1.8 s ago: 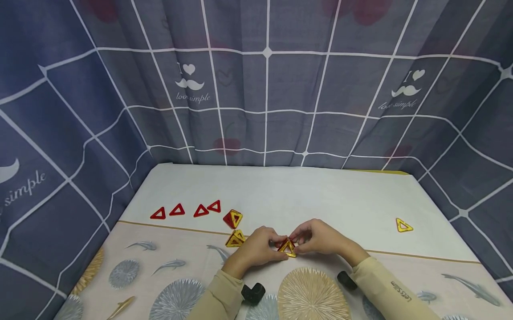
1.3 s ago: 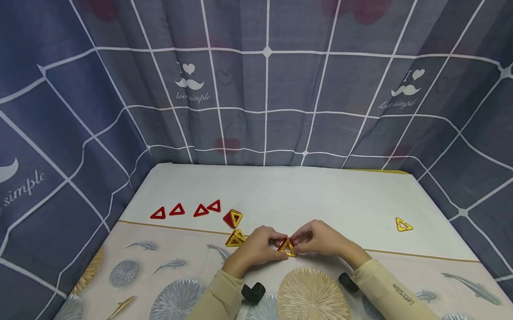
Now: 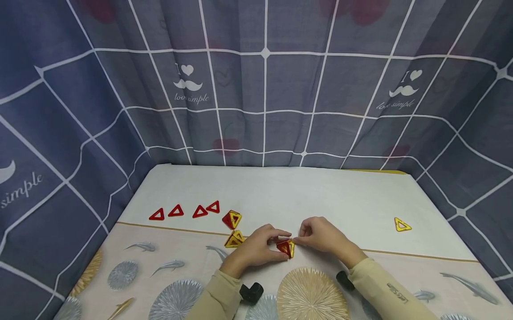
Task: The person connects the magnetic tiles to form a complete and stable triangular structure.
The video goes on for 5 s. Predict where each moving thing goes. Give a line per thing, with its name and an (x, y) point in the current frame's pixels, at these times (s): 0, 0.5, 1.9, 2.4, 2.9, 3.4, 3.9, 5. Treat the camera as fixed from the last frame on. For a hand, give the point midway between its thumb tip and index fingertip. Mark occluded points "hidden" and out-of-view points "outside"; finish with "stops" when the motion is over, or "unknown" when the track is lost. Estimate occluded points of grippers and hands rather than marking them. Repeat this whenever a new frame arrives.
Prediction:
yellow triangular magnetic tile: (402, 225) (402, 225) (401, 224) (395, 224) (374, 219) (343, 223) (317, 234) (291, 243)
right hand: (297, 243) (309, 235) (402, 226) (396, 226) (373, 221) (342, 225) (316, 237) (289, 249)

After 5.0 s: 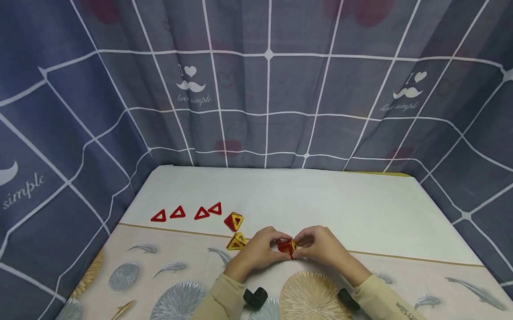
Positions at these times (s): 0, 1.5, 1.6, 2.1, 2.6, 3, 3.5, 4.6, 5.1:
red and yellow magnetic tile pyramid: (287, 248) (311, 239) (317, 238) (339, 234) (345, 232) stops
yellow triangular magnetic tile: (294, 246) (319, 237) (325, 236) (347, 232) (353, 231) stops
red triangular magnetic tile: (216, 210) (216, 210) (216, 210) (215, 209) (215, 209) (216, 203) (238, 204) (286, 244) (289, 248)
left hand: (290, 251) (215, 203) (214, 204) (216, 211) (215, 211) (218, 202) (243, 204) (288, 247) (291, 253)
right hand: (292, 252) (312, 243) (318, 241) (342, 237) (348, 235) stops

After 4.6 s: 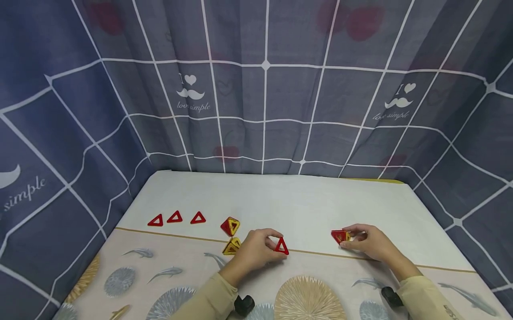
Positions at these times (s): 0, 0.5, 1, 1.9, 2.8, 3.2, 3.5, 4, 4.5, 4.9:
left hand: (284, 251) (286, 257) (287, 254) (286, 254) (282, 257) (267, 248) (236, 225) (196, 215) (197, 217) (196, 220)
right hand: (343, 240) (343, 240) (343, 240) (342, 239) (298, 244) (288, 251) stops

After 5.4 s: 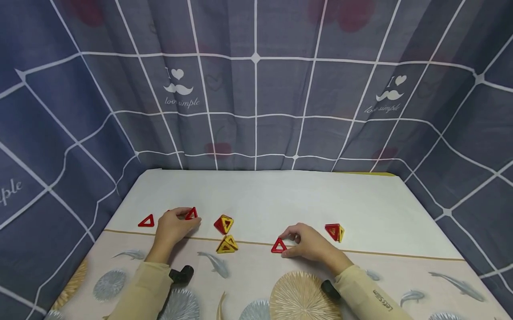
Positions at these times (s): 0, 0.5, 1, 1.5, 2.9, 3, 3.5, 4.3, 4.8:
red triangular magnetic tile: (192, 214) (219, 201) (257, 224) (270, 241) (276, 246) stops
left hand: (191, 216) (219, 205) (258, 228) (270, 245) (273, 246) (272, 247) (269, 244) (192, 202) (160, 213)

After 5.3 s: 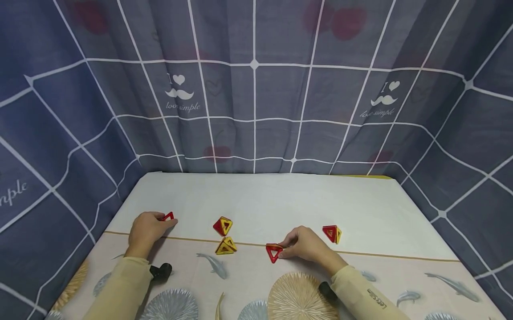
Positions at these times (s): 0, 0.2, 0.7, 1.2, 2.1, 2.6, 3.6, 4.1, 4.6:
red triangular magnetic tile: (168, 218) (169, 217) (172, 215) (197, 212) (259, 245) (268, 250) (267, 248) (268, 252) (268, 255)
left hand: (163, 221) (164, 221) (167, 219) (194, 215) (259, 249) (269, 256) (264, 253) (263, 252) (262, 249)

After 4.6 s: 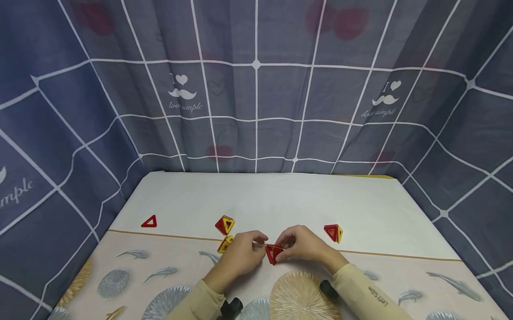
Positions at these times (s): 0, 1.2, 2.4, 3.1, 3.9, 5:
red triangular magnetic tile: (150, 222) hidden (156, 218) (191, 211) (263, 240) (269, 247)
left hand: (264, 248) (173, 208) (150, 220) (189, 212) (265, 245) (272, 254)

